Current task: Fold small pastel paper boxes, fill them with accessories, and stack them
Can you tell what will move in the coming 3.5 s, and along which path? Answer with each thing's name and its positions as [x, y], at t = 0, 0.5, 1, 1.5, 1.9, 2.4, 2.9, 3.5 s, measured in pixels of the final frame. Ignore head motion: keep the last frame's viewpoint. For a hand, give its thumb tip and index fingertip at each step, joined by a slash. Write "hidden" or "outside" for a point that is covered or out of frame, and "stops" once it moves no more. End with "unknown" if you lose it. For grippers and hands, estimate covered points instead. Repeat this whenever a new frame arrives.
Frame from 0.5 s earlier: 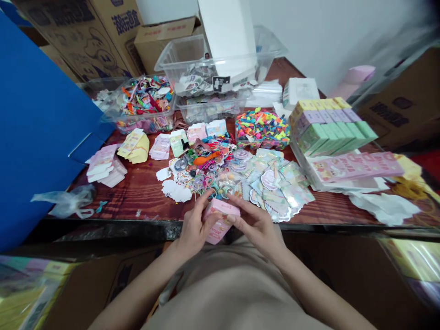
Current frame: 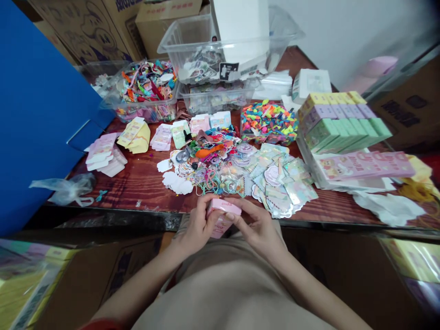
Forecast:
small pink paper box: [223, 216] [225, 218] [221, 228] [224, 238] [225, 240] [224, 238] [208, 220] [156, 219]
left hand: [218, 211]/[216, 199] [220, 213]/[218, 203] [213, 214]/[214, 200] [223, 223]/[219, 215] [224, 224]/[224, 219] [225, 222]/[222, 214] [192, 209]/[198, 200] [146, 221]/[151, 203]
right hand: [228, 212]/[221, 201] [231, 215]/[225, 206] [243, 216]/[233, 203] [240, 226]/[231, 220] [240, 228]/[228, 223] [239, 234]/[229, 223] [224, 244]/[210, 238] [186, 190]/[185, 182]

